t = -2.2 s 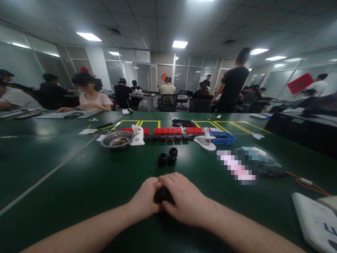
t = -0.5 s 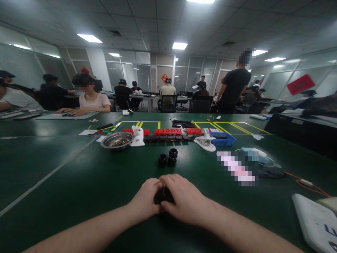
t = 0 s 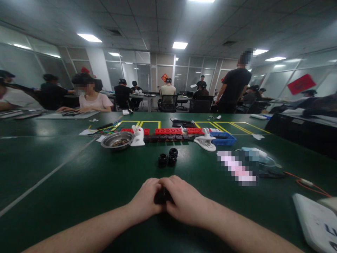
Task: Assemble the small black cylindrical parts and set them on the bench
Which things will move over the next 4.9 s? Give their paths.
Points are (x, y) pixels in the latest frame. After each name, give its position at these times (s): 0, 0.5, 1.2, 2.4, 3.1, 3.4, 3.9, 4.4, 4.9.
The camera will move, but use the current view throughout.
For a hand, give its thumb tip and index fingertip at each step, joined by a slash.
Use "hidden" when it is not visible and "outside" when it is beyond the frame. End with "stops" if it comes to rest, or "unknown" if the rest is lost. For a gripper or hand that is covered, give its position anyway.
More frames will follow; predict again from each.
right hand: (169, 200)/(160, 188) (170, 202)/(161, 190) (167, 201)/(159, 179) (167, 201)/(161, 183) (165, 198)/(163, 181) (169, 201)/(159, 185) stops

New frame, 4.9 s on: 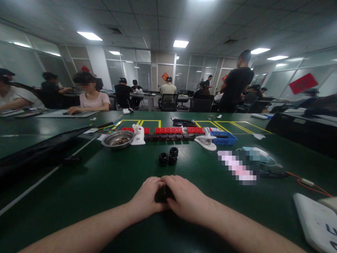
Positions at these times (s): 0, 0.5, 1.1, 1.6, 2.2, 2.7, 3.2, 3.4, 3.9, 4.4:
right hand: (170, 199)/(161, 185) (166, 194)/(164, 181) (167, 194)/(164, 182) (165, 194)/(164, 182) (165, 199)/(165, 185) (166, 196)/(165, 182) (171, 200)/(164, 191) (165, 202)/(164, 187) (161, 206)/(162, 186) (157, 202)/(161, 185)

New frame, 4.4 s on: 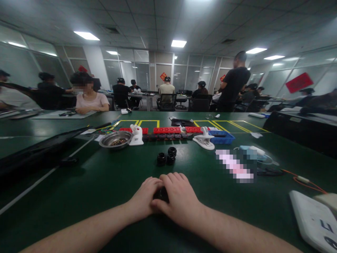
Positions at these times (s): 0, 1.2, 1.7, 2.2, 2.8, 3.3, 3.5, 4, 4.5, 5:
right hand: (155, 202)/(159, 185) (165, 205)/(169, 182) (165, 206)/(170, 180) (167, 203)/(169, 180) (166, 204)/(169, 179) (168, 205)/(168, 179) (165, 203)/(168, 182) (164, 204)/(169, 180) (164, 203)/(168, 180) (167, 204)/(167, 180)

